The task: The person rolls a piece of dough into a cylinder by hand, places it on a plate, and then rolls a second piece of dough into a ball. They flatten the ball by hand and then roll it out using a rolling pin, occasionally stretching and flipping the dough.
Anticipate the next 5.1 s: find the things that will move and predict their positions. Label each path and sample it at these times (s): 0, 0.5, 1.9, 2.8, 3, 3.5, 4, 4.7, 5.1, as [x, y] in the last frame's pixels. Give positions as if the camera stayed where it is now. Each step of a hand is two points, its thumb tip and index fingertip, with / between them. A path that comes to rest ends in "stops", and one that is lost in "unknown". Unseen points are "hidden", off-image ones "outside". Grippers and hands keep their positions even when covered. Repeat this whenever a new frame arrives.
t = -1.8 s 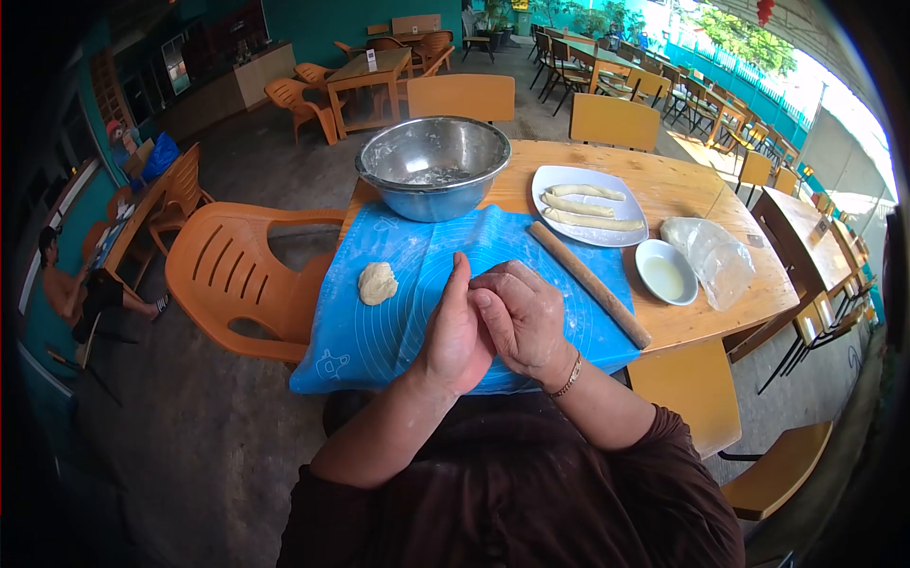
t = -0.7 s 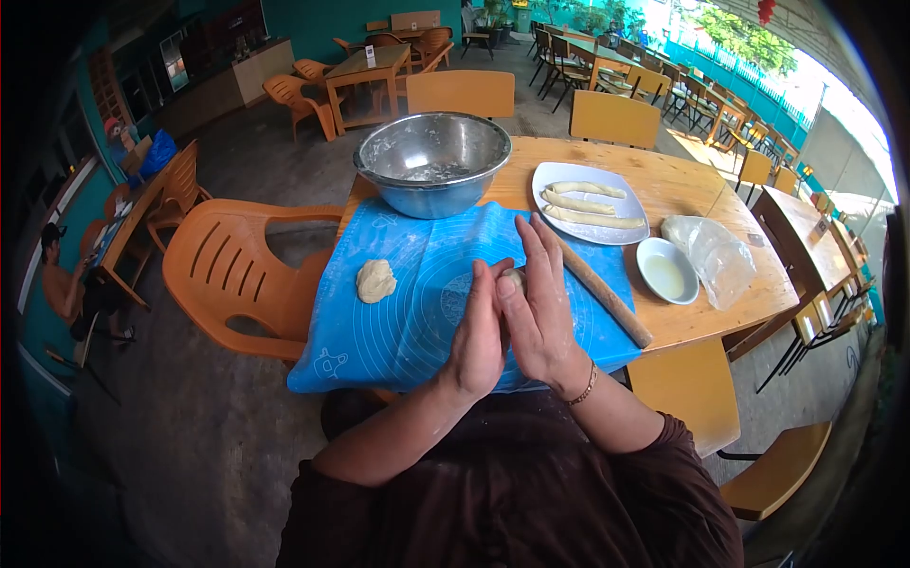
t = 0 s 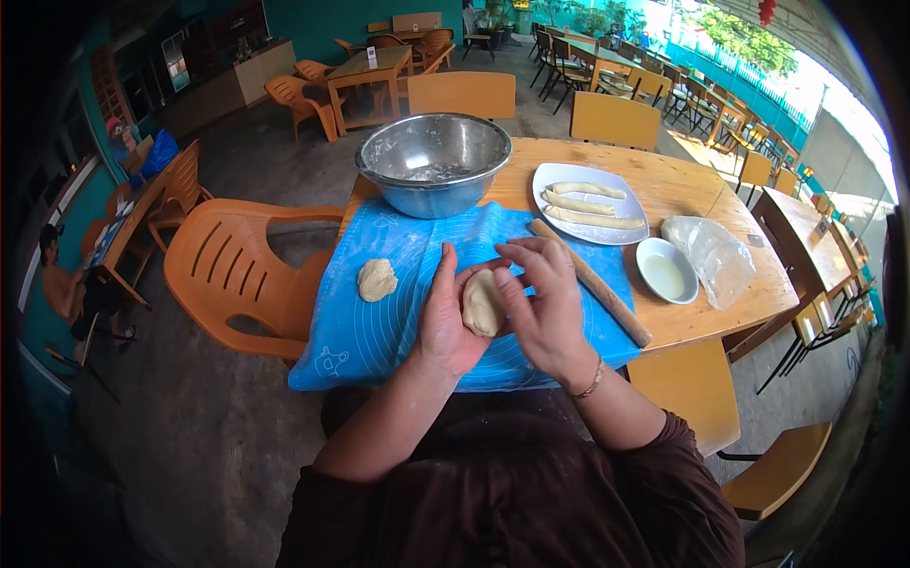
large piece of pale dough: [483, 302] [475, 296] [475, 305] [482, 310] [475, 302] [496, 309] [500, 329] [497, 325] [482, 305]
left hand: [436, 246]/[504, 257] [443, 249]/[494, 260] [486, 286]/[484, 257] [483, 272]/[487, 267] [501, 284]/[491, 270] [482, 257]/[508, 271] [502, 273]/[533, 285] [515, 296]/[530, 295] [505, 284]/[508, 279]
right hand: [500, 272]/[498, 263] [489, 314]/[512, 243] [466, 350]/[479, 259] [508, 308]/[526, 240] [568, 280]/[584, 253] [537, 307]/[534, 289] [496, 368]/[540, 248] [499, 363]/[518, 255] [561, 307]/[562, 235]

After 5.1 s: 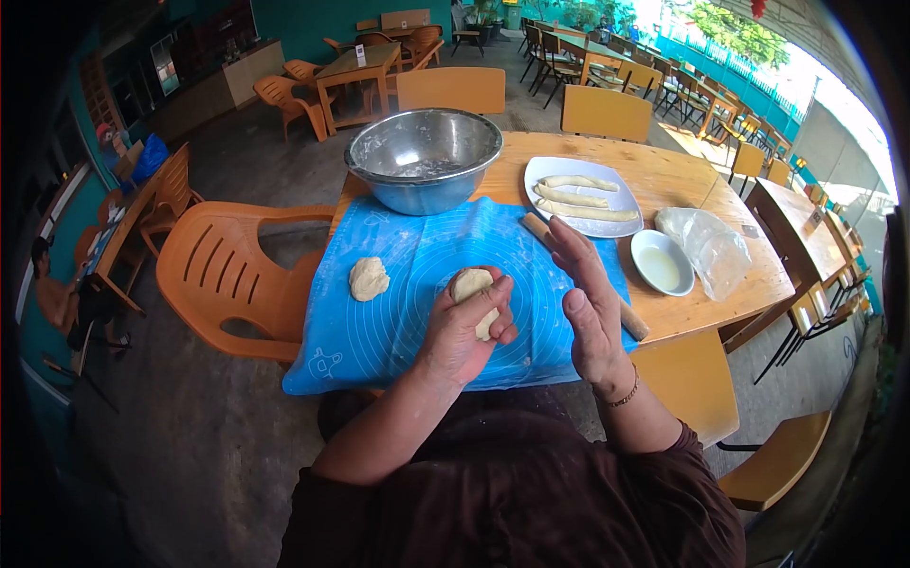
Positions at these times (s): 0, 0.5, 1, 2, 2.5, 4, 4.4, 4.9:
large piece of pale dough: [475, 301] [499, 297] [489, 279] [477, 306] stops
wooden rolling pin: [591, 278] [591, 278] [580, 268] [510, 287] [507, 298] [490, 299] [487, 311] [483, 302]
left hand: [498, 279]/[502, 275] [516, 273]/[513, 271] [504, 282]/[487, 265] [369, 257]/[369, 243] [458, 284]/[439, 263] [455, 282]/[424, 241] [461, 315]/[424, 259] [456, 283]/[424, 241]
right hand: [556, 301]/[556, 228] [502, 344]/[512, 253] [583, 269]/[596, 245] [519, 298]/[511, 273] [505, 286]/[508, 269] [481, 270]/[512, 220] [490, 293]/[519, 235] [486, 269]/[514, 225]

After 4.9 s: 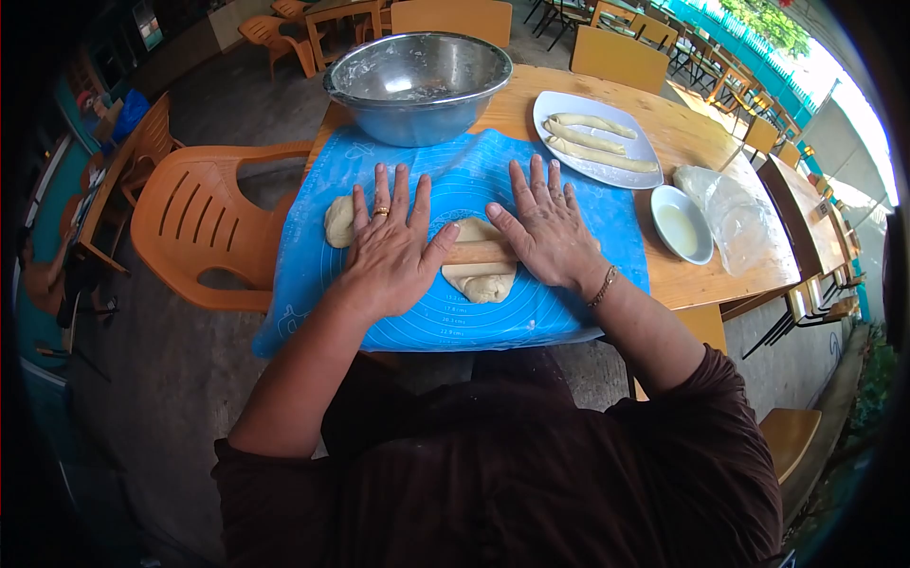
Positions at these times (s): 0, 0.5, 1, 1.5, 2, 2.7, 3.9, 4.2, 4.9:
wooden rolling pin: [485, 251] [477, 227] [478, 228] [488, 278] [494, 298] [597, 236] [524, 239] [515, 263] [507, 238]
left hand: [453, 227]/[415, 176] [434, 185]/[409, 144] [444, 195]/[409, 155] [454, 320]/[408, 243] [426, 366]/[410, 297] [479, 235]/[469, 207] [481, 175]/[473, 158] [489, 224]/[473, 187] [485, 190]/[460, 151]
right hand: [490, 212]/[523, 163] [481, 170]/[512, 136] [470, 181]/[508, 140] [499, 281]/[527, 208] [529, 338]/[523, 283] [629, 282]/[633, 254] [556, 260]/[550, 229] [543, 286]/[548, 253] [533, 218]/[554, 180]

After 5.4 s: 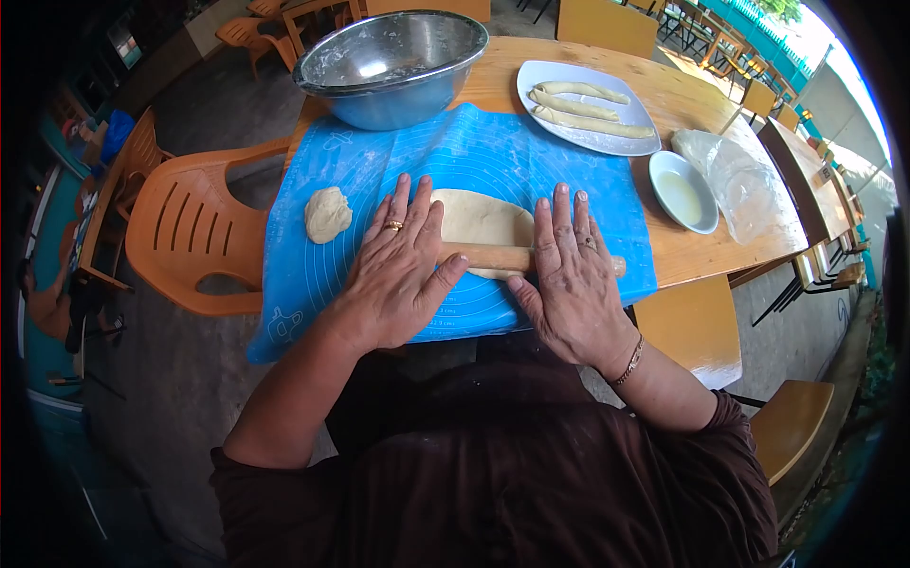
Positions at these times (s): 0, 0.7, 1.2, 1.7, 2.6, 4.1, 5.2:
large piece of pale dough: [479, 230] [479, 230] [482, 236] [502, 257] [472, 223] stops
wooden rolling pin: [502, 257] [495, 303] [569, 191] [530, 162] [504, 219] [490, 287] [473, 211]
left hand: [464, 257]/[430, 201] [425, 341]/[421, 277] [454, 198]/[440, 177] [501, 249]/[480, 235] [469, 207]/[444, 160] [449, 332]/[444, 269] [428, 258]/[429, 196]
right hand: [514, 280]/[548, 197] [552, 337]/[536, 290] [592, 246]/[598, 234] [549, 242]/[546, 222] [522, 237]/[526, 204] [553, 312]/[536, 264] [507, 220]/[532, 166]

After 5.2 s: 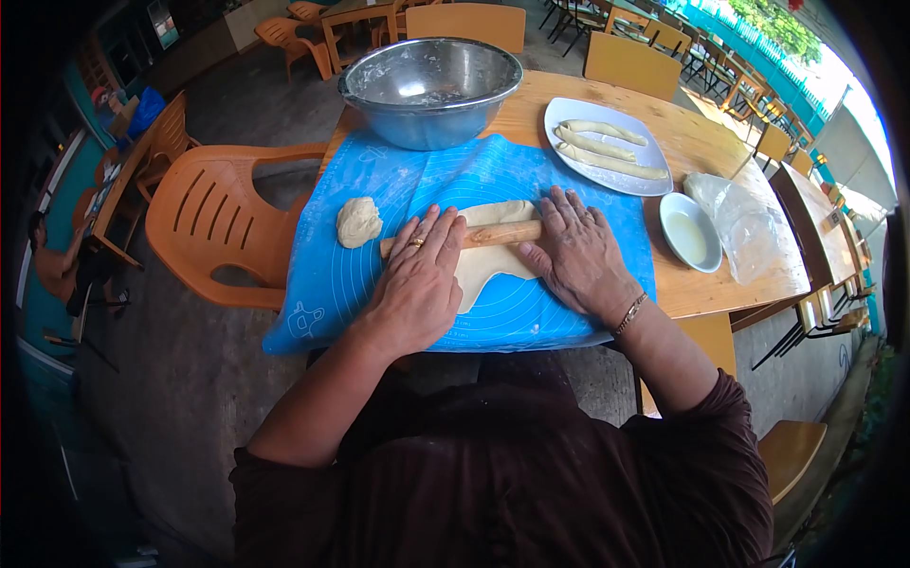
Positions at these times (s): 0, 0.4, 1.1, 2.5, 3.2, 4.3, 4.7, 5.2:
large piece of pale dough: [492, 251] [492, 251] [492, 251] [492, 251] [492, 251] [492, 251] [488, 250] [569, 216]
wooden rolling pin: [495, 234] [496, 256] [497, 269] [471, 245] [459, 207] [569, 120] [563, 126] [593, 108]
left hand: [450, 273]/[457, 216] [452, 308]/[458, 246] [434, 287]/[443, 256] [486, 325]/[441, 244] [452, 223]/[432, 165] [494, 174]/[492, 143] [513, 213]/[497, 203] [607, 168]/[597, 167]
right hand: [525, 246]/[551, 198] [537, 287]/[560, 234] [572, 269]/[563, 255] [506, 210]/[524, 160] [474, 158]/[498, 128] [582, 156]/[590, 149] [576, 158]/[584, 157] [594, 139]/[601, 145]

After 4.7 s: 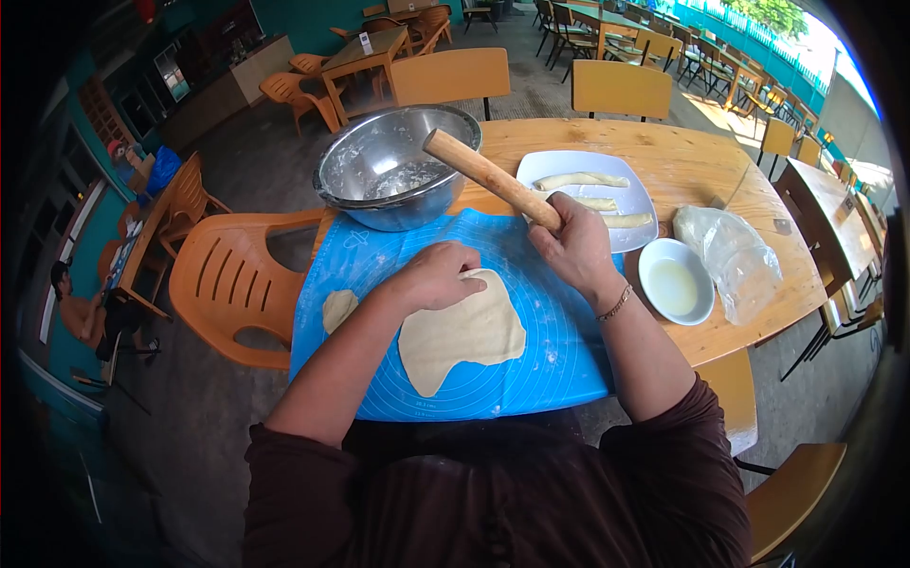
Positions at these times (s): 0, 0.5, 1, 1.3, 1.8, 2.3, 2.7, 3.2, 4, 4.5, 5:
large piece of pale dough: [461, 327] [497, 314] [479, 292] [490, 289] stops
wooden rolling pin: [520, 196] [550, 171] [566, 159] [554, 165] [518, 227] [632, 229] [592, 232] [553, 286] [565, 210] [547, 196] [551, 190]
blue silicone pastry mat: [449, 317] [449, 317] [449, 317] [449, 317] [452, 318] [469, 321] [463, 323] [466, 320] [475, 318] stops
left hand: [481, 290]/[467, 280] [510, 284]/[506, 279] [426, 280]/[410, 267] [444, 301]/[427, 274] [374, 250]/[359, 229] [375, 257]/[356, 247] [475, 224]/[476, 221] [493, 214]/[492, 209] [524, 206]/[522, 197] [531, 201]/[526, 193] [533, 194]/[528, 193]
right hand: [535, 229]/[547, 224] [553, 206]/[564, 209] [564, 193]/[575, 200] [554, 203]/[566, 207] [527, 254]/[548, 253] [616, 261]/[623, 264] [578, 264]/[589, 262] [561, 324]/[566, 291] [582, 234]/[587, 231] [563, 214]/[563, 218] [566, 208]/[563, 211]

